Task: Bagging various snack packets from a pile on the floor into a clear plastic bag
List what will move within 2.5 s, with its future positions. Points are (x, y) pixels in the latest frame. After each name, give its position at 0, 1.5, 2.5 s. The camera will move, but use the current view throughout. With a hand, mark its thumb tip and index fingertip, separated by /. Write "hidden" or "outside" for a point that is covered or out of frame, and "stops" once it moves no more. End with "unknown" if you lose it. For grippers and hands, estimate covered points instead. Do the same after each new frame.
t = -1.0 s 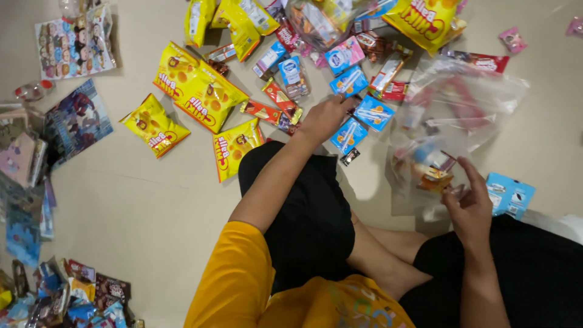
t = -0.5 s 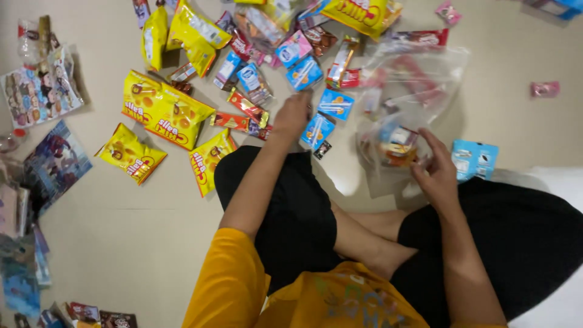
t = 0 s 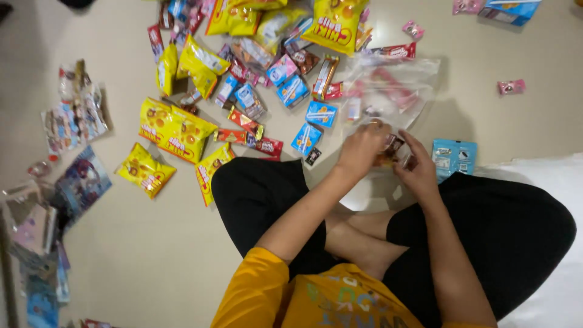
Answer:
clear plastic bag holding snacks: (384, 157) (384, 143) (375, 167)
large yellow Chiki Balls packet: (335, 23) (345, 58) (381, 141)
left hand: (375, 139)/(387, 132) (338, 86)/(331, 82) (344, 144)/(346, 133)
right hand: (394, 164)/(400, 131) (396, 156)/(411, 122) (423, 149)/(431, 123)

